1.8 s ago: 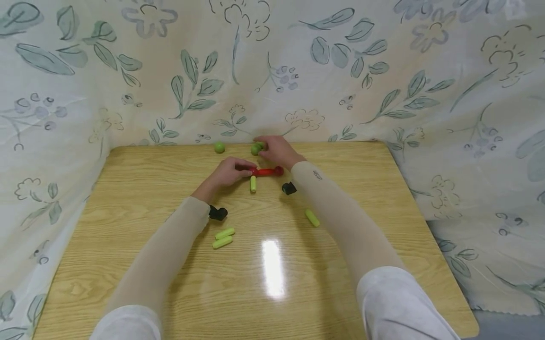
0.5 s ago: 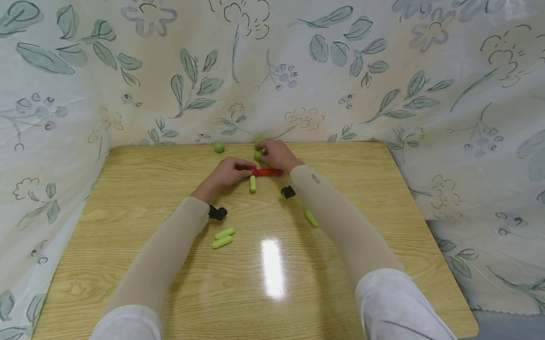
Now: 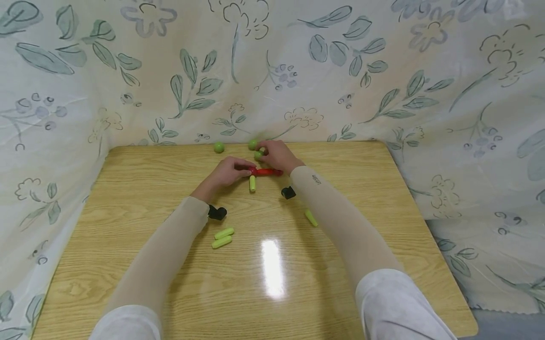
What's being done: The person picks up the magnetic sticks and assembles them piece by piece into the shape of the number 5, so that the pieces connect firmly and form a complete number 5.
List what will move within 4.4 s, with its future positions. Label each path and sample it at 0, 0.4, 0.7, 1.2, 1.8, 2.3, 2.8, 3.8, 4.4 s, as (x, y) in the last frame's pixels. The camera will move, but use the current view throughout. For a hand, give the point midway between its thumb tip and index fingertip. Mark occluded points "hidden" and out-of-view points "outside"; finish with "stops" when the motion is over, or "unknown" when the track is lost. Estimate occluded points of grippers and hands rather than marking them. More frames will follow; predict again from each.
green magnetic ball: (259, 156) (259, 155) (260, 155) (262, 154) (262, 154) (263, 154) (265, 155) (272, 158) (274, 161)
right hand: (259, 154) (259, 155) (260, 154) (262, 153) (263, 153) (263, 154) (265, 155) (272, 158) (275, 161)

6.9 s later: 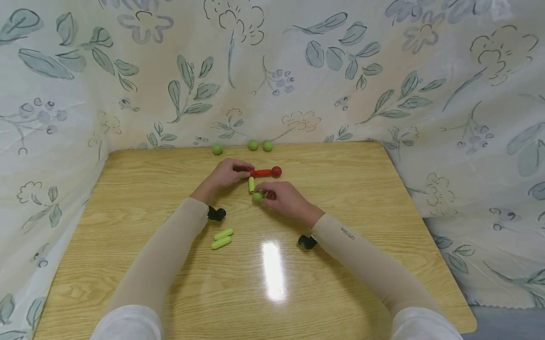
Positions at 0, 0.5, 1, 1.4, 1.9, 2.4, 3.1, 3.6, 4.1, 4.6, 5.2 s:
left hand: (253, 171) (253, 171) (253, 171) (253, 171) (253, 171) (253, 171) (253, 170) (244, 171) (247, 188) (253, 197) (254, 198)
right hand: (258, 198) (255, 201) (254, 200) (253, 200) (253, 201) (260, 189) (293, 179) (310, 181) (318, 190) (319, 205) (315, 222)

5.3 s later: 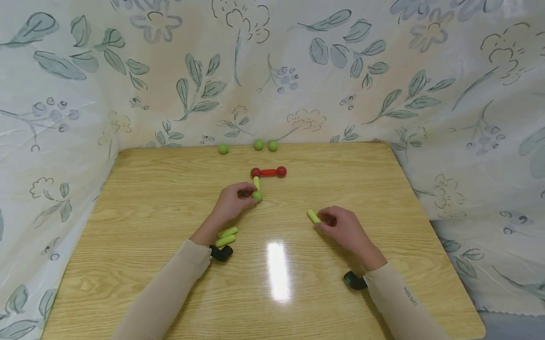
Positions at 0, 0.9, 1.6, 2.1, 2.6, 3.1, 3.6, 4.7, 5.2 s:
lime green magnetic stick: (314, 217) (315, 216) (308, 207) (300, 198) (292, 194) (285, 193) (282, 191) (275, 193) (273, 195)
right hand: (319, 222) (321, 219) (315, 210) (306, 200) (298, 197) (292, 194) (288, 193) (282, 193) (279, 195)

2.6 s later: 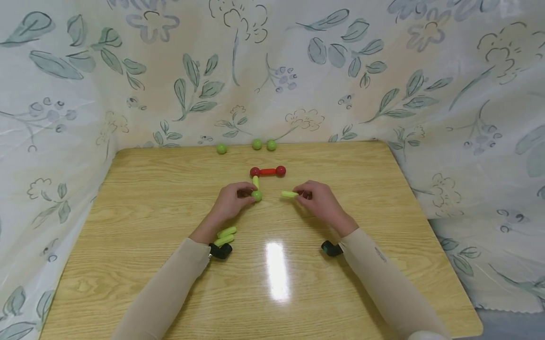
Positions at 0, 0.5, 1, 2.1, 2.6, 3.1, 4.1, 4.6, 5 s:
lime green magnetic stick: (290, 194) (284, 193) (281, 191) (274, 193) (272, 195) stops
right hand: (297, 196) (291, 194) (287, 193) (280, 193) (278, 195) (278, 194) (285, 180) (290, 165) (290, 161)

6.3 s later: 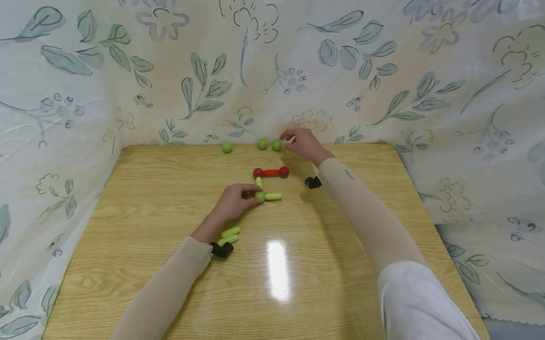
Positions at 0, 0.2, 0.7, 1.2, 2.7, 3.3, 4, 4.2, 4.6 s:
green magnetic ball: (277, 145) (277, 145) (276, 145) (277, 145) (284, 151) (286, 152) (290, 153) stops
right hand: (285, 142) (284, 143) (282, 144) (281, 145) (285, 149) (288, 151) (292, 152) stops

